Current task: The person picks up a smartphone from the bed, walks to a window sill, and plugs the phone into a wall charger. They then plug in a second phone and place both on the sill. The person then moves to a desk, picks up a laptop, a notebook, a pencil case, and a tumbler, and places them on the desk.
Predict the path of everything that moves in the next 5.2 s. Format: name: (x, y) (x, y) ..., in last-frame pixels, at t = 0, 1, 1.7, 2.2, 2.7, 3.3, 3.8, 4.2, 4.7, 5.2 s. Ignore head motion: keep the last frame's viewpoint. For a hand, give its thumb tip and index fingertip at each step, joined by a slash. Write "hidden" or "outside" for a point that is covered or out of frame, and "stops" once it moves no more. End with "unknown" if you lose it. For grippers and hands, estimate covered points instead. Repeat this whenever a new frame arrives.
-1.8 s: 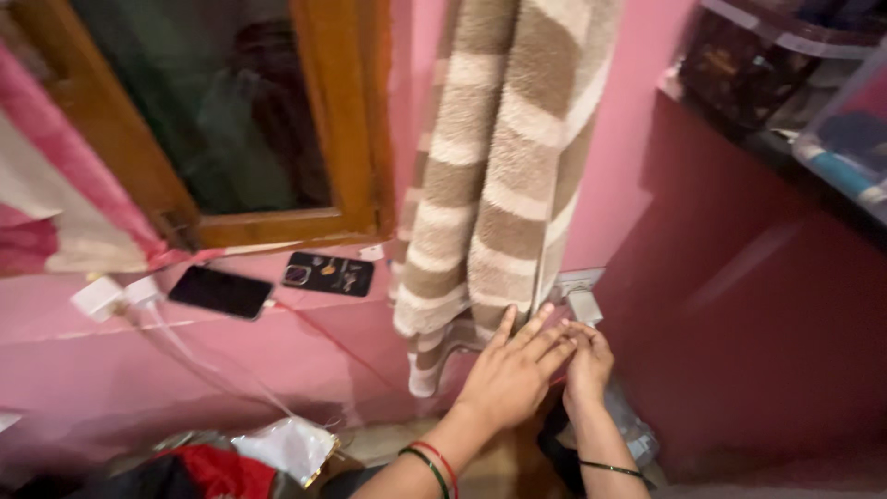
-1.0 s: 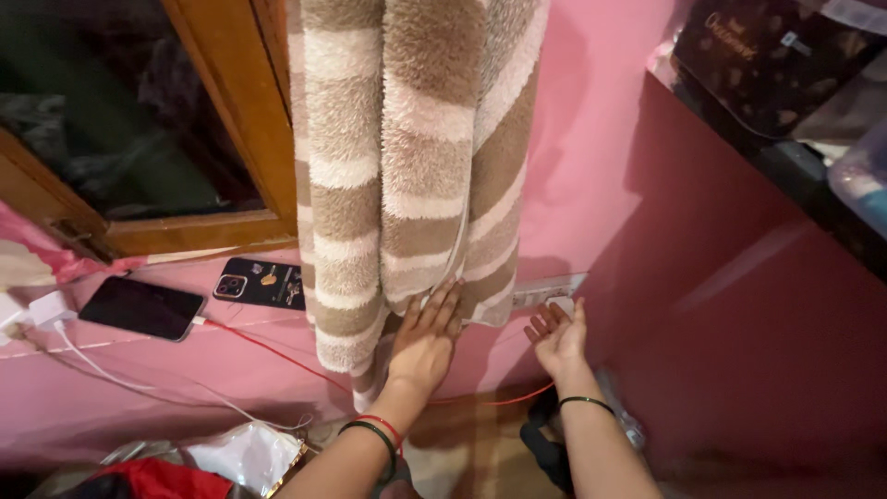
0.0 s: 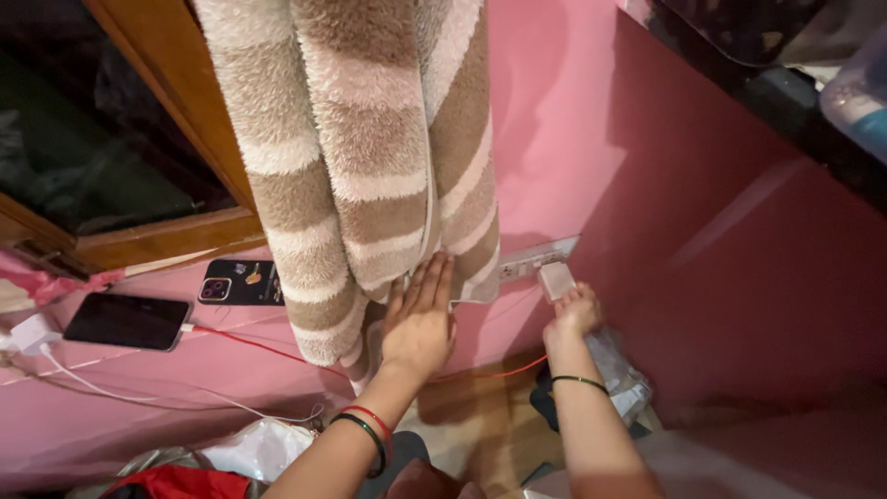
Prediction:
black smartphone with sticker case: (243, 283) (243, 283) (243, 283) (243, 283) (243, 283) (234, 271) (229, 272) (227, 274) outside outside
left hand: (451, 319)/(444, 258) (446, 334)/(451, 274) (408, 377)/(411, 325) outside/(168, 446) outside/(46, 468) (157, 408)/(103, 369) (150, 387)/(96, 357) (161, 377)/(115, 347) outside/(45, 389) outside
right hand: (591, 283)/(585, 279) (606, 297)/(584, 303) (485, 308)/(475, 304) (325, 388)/(314, 386) (230, 394)/(221, 399) (267, 294)/(265, 278) (266, 293)/(266, 243) (246, 283)/(264, 255) (97, 372)/(70, 397) outside

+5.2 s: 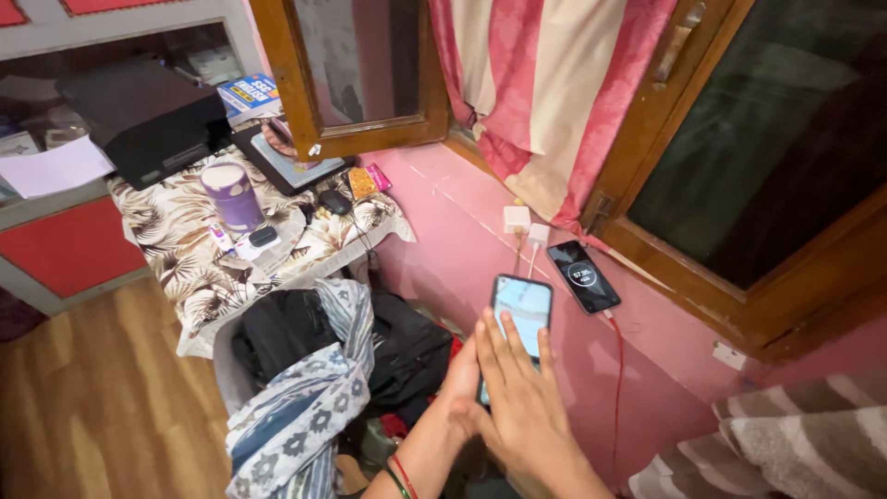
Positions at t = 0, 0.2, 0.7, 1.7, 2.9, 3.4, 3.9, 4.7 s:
black smartphone with sticker case: (516, 333) (512, 357) (499, 342) (497, 329) (532, 374) (554, 426) (556, 380) (475, 324)
brown and cream striped towel: (790, 450) (790, 450) (790, 450) (790, 450) (870, 464) (854, 412) (815, 411) outside
left hand: (479, 321)/(517, 320) (478, 330)/(520, 341) (463, 318)/(501, 328) (459, 311)/(481, 296) (495, 328)/(553, 337) (577, 363)/(610, 373) (536, 324)/(598, 341) (436, 288)/(483, 286)
right hand: (455, 402)/(486, 325) (462, 350)/(498, 286) (547, 343)/(521, 326) (512, 346)/(528, 324) (667, 439)/(679, 438) (559, 406)/(563, 397) (571, 372)/(572, 370) (553, 287)/(553, 276)

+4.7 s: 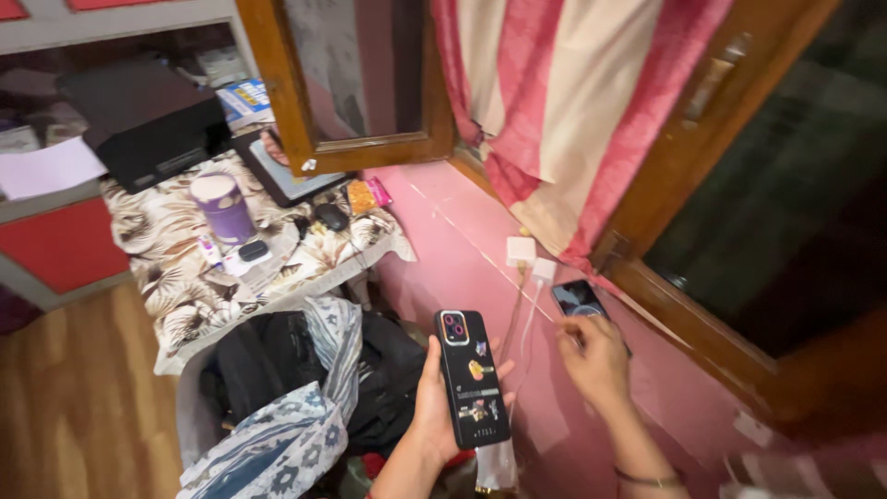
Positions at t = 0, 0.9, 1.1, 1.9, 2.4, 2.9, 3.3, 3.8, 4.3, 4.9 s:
black smartphone with sticker case: (473, 377) (420, 401) (444, 392) (381, 341) (294, 340) (494, 451) outside outside outside outside
large white charger adapter: (520, 251) (501, 250) (489, 288) (727, 377) outside outside outside outside outside outside
tan charging cable: (509, 326) (491, 335) (486, 338) (556, 355) (563, 403) outside outside outside outside outside
left hand: (430, 338)/(484, 335) (379, 365)/(437, 362) (403, 353)/(463, 356) (317, 308)/(398, 290) (200, 301)/(306, 263) (444, 389)/(533, 387) outside outside outside outside
right hand: (563, 337)/(564, 325) (490, 261)/(520, 229) (482, 303)/(523, 272) (708, 381)/(772, 376) outside outside outside outside outside outside

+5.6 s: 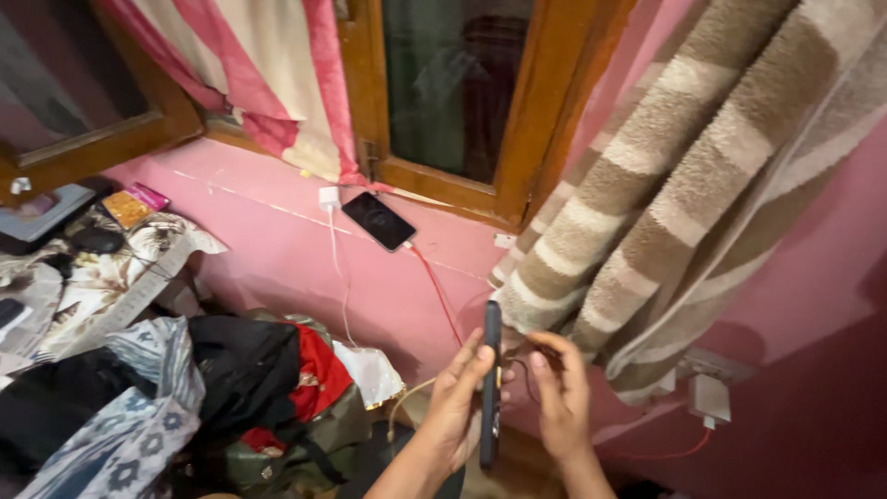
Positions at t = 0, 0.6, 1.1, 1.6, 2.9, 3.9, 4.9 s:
black smartphone with sticker case: (491, 384) (379, 415) (268, 407) (267, 417) (285, 449) (203, 371) (141, 362)
tan charging cable: (412, 390) (389, 303) (347, 337) (364, 376) (299, 337) (318, 424) (285, 407)
left hand: (483, 355)/(480, 336) (410, 394)/(346, 332) (224, 360)/(281, 351) (215, 379)/(293, 366) (272, 411)/(345, 423) (100, 357)/(217, 329) (19, 371)/(131, 314)
right hand: (541, 357)/(541, 335) (432, 335)/(421, 347) (372, 361)/(354, 369) (388, 397)/(376, 407) (302, 300)/(281, 316) (293, 358)/(284, 364) (278, 402)/(276, 406)

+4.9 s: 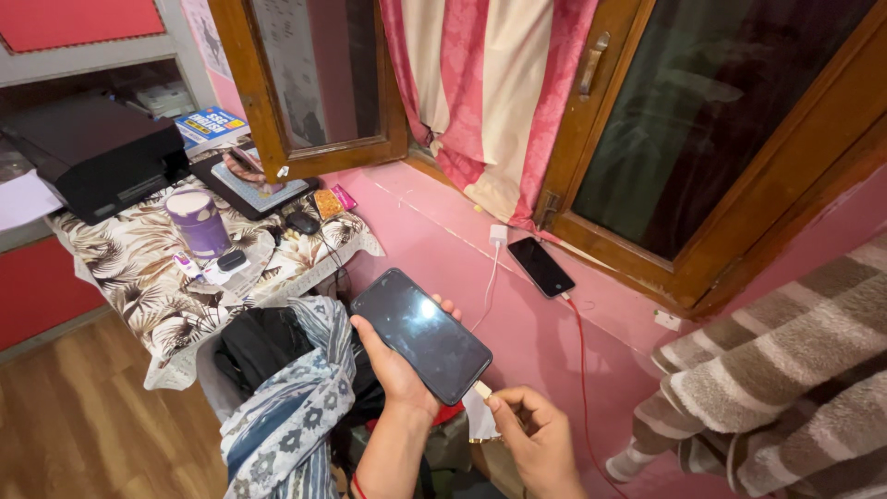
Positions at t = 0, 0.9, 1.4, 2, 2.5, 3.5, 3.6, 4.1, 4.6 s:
black smartphone with sticker case: (421, 335) (439, 331) (412, 333) (437, 356) (531, 338) (600, 307) stops
tan charging cable: (499, 409) (498, 421) (480, 425) hidden hidden hidden hidden hidden (641, 362)
left hand: (349, 317)/(420, 296) (368, 299)/(453, 290) (351, 302)/(433, 297) (399, 325)/(446, 329) (490, 316)/(531, 323) (583, 326)/(557, 290) (583, 326)/(556, 291) (584, 331)/(557, 294) (562, 339)/(540, 302)
right hand: (494, 403)/(490, 406) (492, 417)/(491, 420) (468, 398)/(470, 395) (424, 406)/(480, 339) (517, 370)/(569, 317) (593, 334)/(624, 299) (594, 335)/(624, 297) (592, 323)/(634, 292) (563, 331)/(563, 312)

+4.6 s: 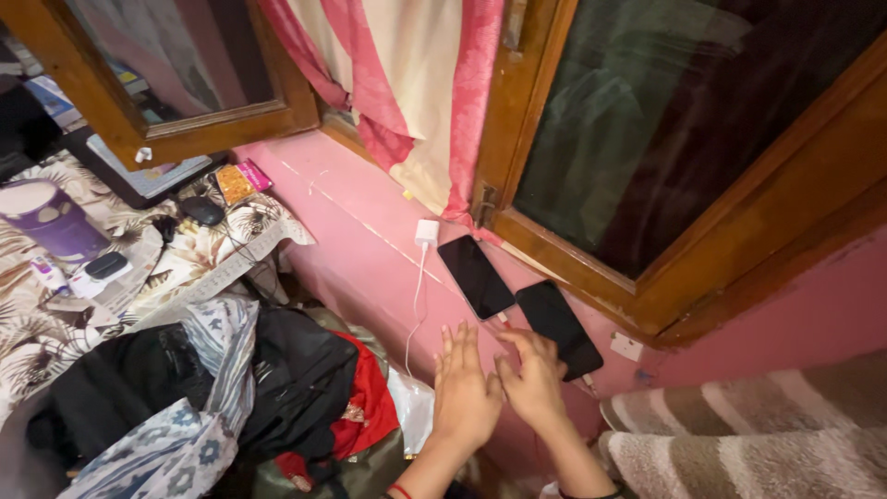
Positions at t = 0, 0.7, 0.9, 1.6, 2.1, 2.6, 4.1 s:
left hand: (492, 374)/(469, 325) (387, 393)/(352, 345) (348, 405)/(310, 357) outside outside outside outside
right hand: (498, 358)/(499, 333) (408, 377)/(405, 355) (365, 389)/(362, 368) outside/(49, 468) outside outside outside

